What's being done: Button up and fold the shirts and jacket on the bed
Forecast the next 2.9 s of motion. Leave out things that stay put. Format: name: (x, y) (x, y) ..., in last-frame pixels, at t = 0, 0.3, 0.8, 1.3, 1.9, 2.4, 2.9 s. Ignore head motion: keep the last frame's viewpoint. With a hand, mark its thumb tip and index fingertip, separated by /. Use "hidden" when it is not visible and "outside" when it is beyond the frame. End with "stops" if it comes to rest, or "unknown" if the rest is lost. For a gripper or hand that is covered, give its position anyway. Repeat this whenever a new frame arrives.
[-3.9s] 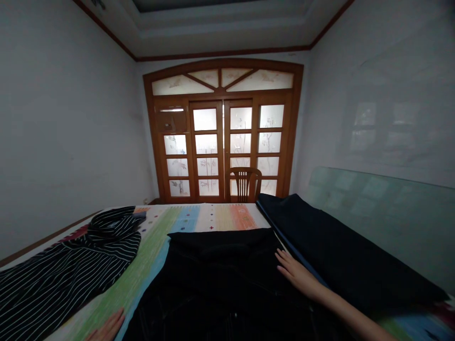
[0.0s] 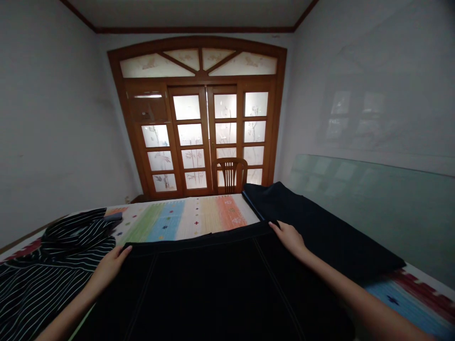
black jacket with light stitching: (210, 289) (210, 297) (210, 311) (200, 312) (208, 310) (210, 304) (212, 302)
left hand: (133, 247)/(132, 256) (133, 260)/(128, 254) outside/(204, 311) (153, 308)/(152, 281) (165, 274)/(161, 254) (182, 267)/(180, 252) (164, 264)/(162, 252)
right hand: (271, 224)/(271, 230) (267, 238)/(267, 223) outside/(207, 299) (236, 293)/(231, 265) (269, 268)/(265, 251) (240, 258)/(238, 244) (251, 243)/(251, 238)

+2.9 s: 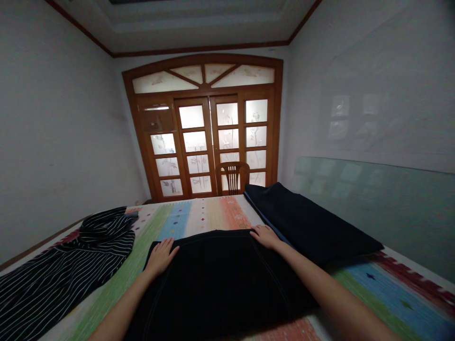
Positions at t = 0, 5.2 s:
black jacket with light stitching: (217, 282) (302, 218)
left hand: (177, 249)/(174, 240) (188, 279)/(189, 264)
right hand: (249, 232)/(250, 229) (358, 272)/(350, 250)

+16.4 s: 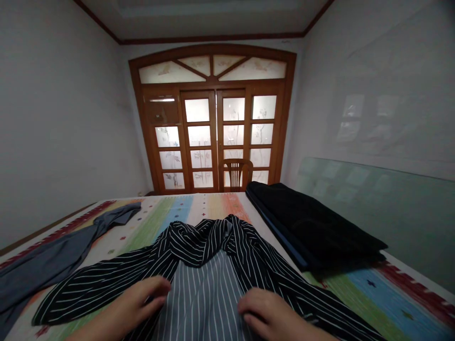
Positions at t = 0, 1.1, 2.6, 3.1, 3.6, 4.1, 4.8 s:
black shirt with white stripes: (206, 289) (218, 255) (214, 263) (211, 262) (216, 260) (219, 264) (220, 264)
right hand: (249, 318)/(239, 317) (255, 222)/(249, 213) unknown

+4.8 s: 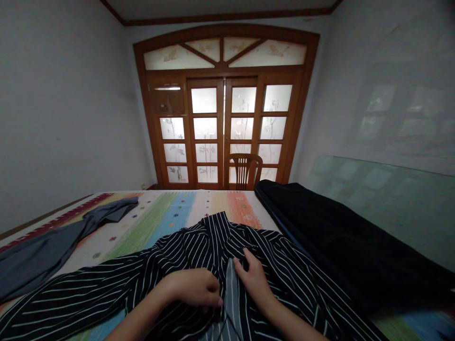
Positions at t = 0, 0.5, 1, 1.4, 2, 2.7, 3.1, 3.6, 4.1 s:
left hand: (219, 301)/(216, 314) (222, 277)/(221, 275) (213, 243)/(210, 249) (228, 261)/(226, 266) (220, 255)/(219, 262) (227, 264)/(227, 274) (224, 270)/(225, 278) stops
right hand: (236, 258)/(234, 260) (235, 260)/(235, 264) (236, 264)/(233, 265) (237, 255)/(235, 255) (236, 274)/(231, 277) (234, 265)/(232, 270) (233, 266)/(231, 270) (233, 266)/(229, 266) (233, 267)/(227, 266)

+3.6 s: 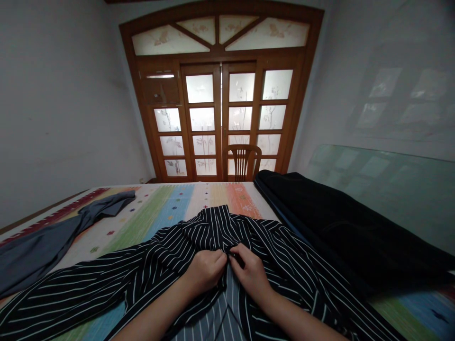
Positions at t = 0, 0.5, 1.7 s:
left hand: (225, 262)/(223, 267) (224, 261)/(223, 267) (229, 253)/(227, 261)

